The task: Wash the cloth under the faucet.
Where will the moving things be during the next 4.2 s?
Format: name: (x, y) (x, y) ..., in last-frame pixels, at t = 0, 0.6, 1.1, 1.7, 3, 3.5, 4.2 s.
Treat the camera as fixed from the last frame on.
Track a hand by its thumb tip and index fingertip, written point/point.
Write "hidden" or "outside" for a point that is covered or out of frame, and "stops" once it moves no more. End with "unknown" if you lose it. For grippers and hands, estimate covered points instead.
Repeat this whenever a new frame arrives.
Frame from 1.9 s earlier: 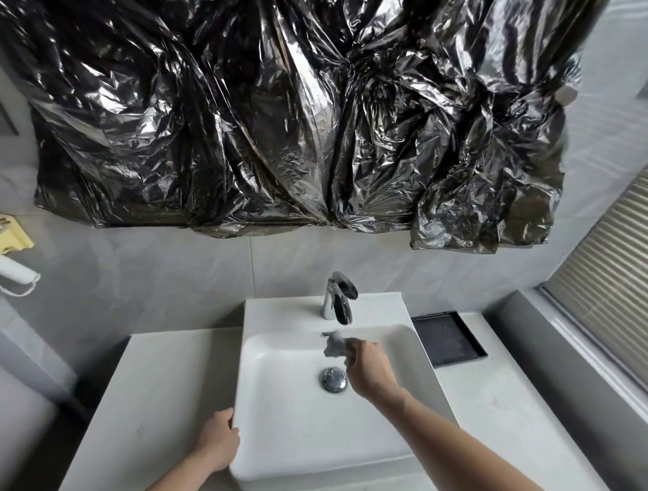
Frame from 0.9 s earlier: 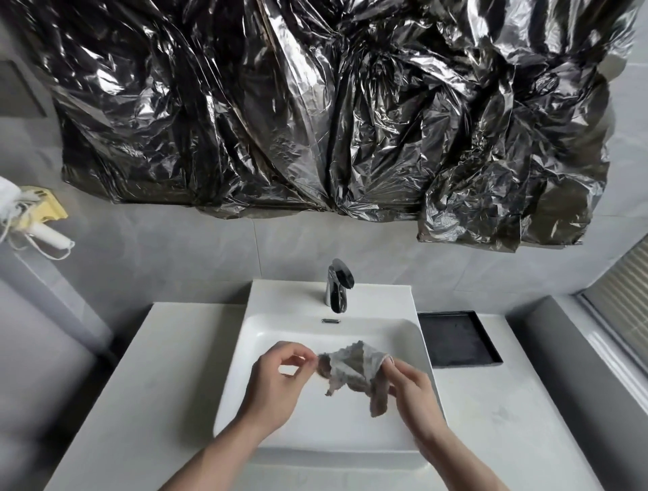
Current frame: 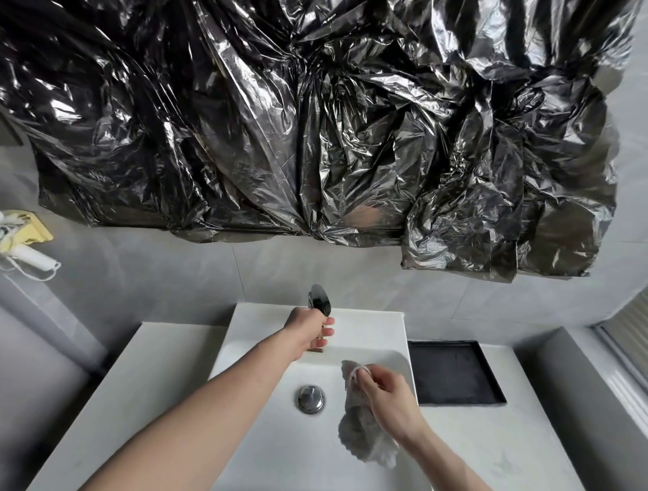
grey cloth: (362, 420) (356, 405) (336, 405) (326, 392) (300, 381) (316, 382) (310, 369)
left hand: (321, 322)/(329, 320) (316, 331)/(326, 319) (330, 381)/(319, 382) (303, 380)/(304, 387) (273, 362)/(271, 368) (305, 353)/(301, 367) (278, 349)/(278, 355)
right hand: (360, 372)/(360, 394) (350, 367)/(349, 385) (334, 370)/(340, 375) (335, 379)/(338, 380) (320, 363)/(317, 368) (319, 354)/(317, 366) (314, 371)/(314, 366)

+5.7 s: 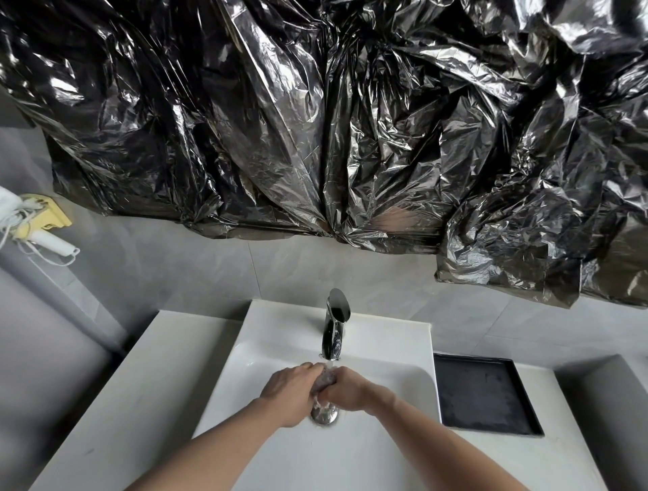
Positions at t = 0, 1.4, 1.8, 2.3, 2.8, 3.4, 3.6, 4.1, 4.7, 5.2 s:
grey cloth: (324, 382) (334, 378) (331, 373) (322, 388) (329, 394) (344, 379) (337, 399) (326, 405) (337, 398) (353, 400)
left hand: (310, 387)/(322, 370) (324, 360)/(323, 370) (323, 374)/(329, 371) (307, 357)/(309, 360) (312, 388)/(302, 350) (328, 364)/(324, 368) (321, 367)/(322, 361) (307, 335)/(331, 303) (321, 343)/(344, 301) (329, 393)/(346, 359)
right hand: (330, 401)/(321, 404) (344, 364)/(344, 380) (338, 374)/(340, 360) (332, 375)/(337, 378) (326, 362)/(325, 369) (335, 394)/(334, 383) (330, 388)/(330, 391) (330, 368)/(320, 372) (341, 374)/(332, 384) (350, 408)/(353, 398)

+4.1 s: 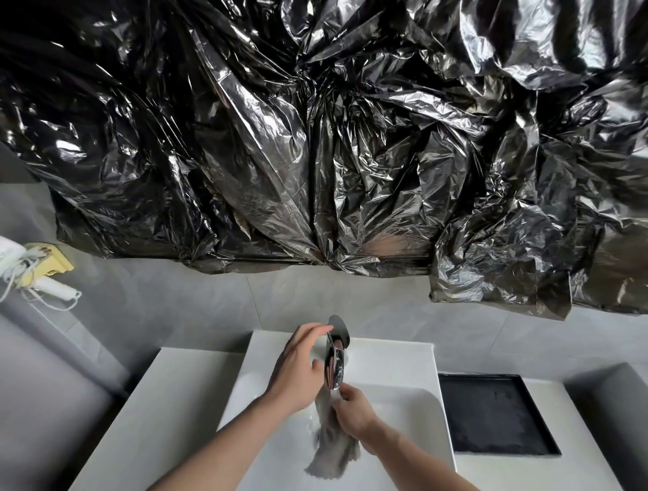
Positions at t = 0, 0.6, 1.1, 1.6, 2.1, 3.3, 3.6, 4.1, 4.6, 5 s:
grey cloth: (332, 437) (342, 429) (357, 431) (371, 432) (362, 409) (341, 421) (344, 403) (341, 424) (342, 417) (344, 408)
left hand: (308, 365)/(329, 330) (322, 373)/(342, 327) (333, 424)/(348, 388) (346, 415)/(356, 409) (341, 406)/(348, 395) (333, 439)/(331, 452) (330, 414)/(334, 377) (317, 438)/(337, 409) (323, 462)/(331, 462) (337, 428)/(338, 391)
right hand: (333, 397)/(323, 402) (345, 403)/(336, 415) (354, 439)/(357, 428) (370, 459)/(373, 406) (343, 451)/(346, 412) (349, 418)/(351, 423) (346, 420)/(343, 396) (323, 479)/(350, 462) (365, 427)/(364, 441) (350, 416)/(348, 394)

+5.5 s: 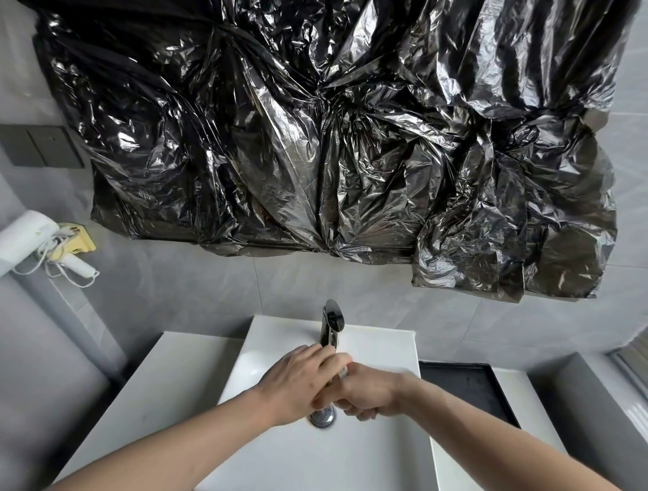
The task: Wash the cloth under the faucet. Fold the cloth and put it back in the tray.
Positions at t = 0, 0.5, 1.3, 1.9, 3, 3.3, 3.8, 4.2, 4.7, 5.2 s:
grey cloth: (342, 373) (337, 380) (343, 380) (343, 388) (328, 425) (330, 440) (331, 469) (325, 485) outside outside
left hand: (326, 392)/(344, 364) (318, 394)/(323, 396) (330, 400)/(348, 373) (329, 403)/(326, 403) (314, 417)/(317, 421) (303, 428)/(303, 435) (312, 473)/(313, 460) (312, 455)/(314, 459) outside outside
right hand: (318, 407)/(342, 396) (346, 378)/(353, 392) (329, 416)/(347, 399) (366, 394)/(348, 399) (346, 421)/(347, 440) (358, 423)/(372, 464) (362, 438)/(350, 444) outside/(335, 481) outside outside

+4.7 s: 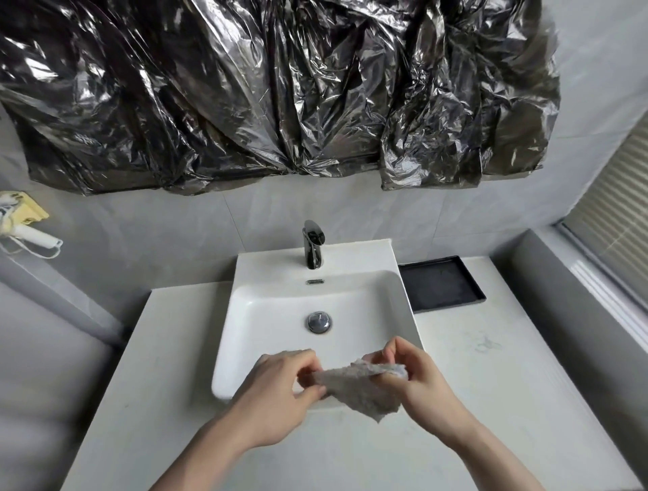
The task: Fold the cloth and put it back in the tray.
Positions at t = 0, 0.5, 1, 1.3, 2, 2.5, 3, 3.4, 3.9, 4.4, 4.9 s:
grey cloth: (360, 387) (326, 454) (354, 468) (403, 445) (529, 351) (531, 411) (516, 411) (515, 409) (482, 410) (489, 405) (485, 312)
left hand: (325, 383)/(316, 383) (321, 449)/(303, 438) (310, 437)/(299, 429) (349, 414)/(347, 420) (479, 359)/(492, 361) (482, 424)/(497, 419) (480, 437)/(487, 415) (478, 438)/(488, 415) (467, 433)/(468, 414) (471, 420)/(458, 401) (477, 323)/(465, 317)
right hand: (379, 381)/(394, 372) (351, 437)/(356, 448) (411, 458)/(416, 458) (442, 461)/(465, 460) (594, 355)/(587, 357) (595, 422)/(578, 418) (560, 404)/(550, 389) (555, 398)/(564, 401) (494, 399)/(483, 398) (500, 392)/(505, 396) (490, 293)/(493, 292)

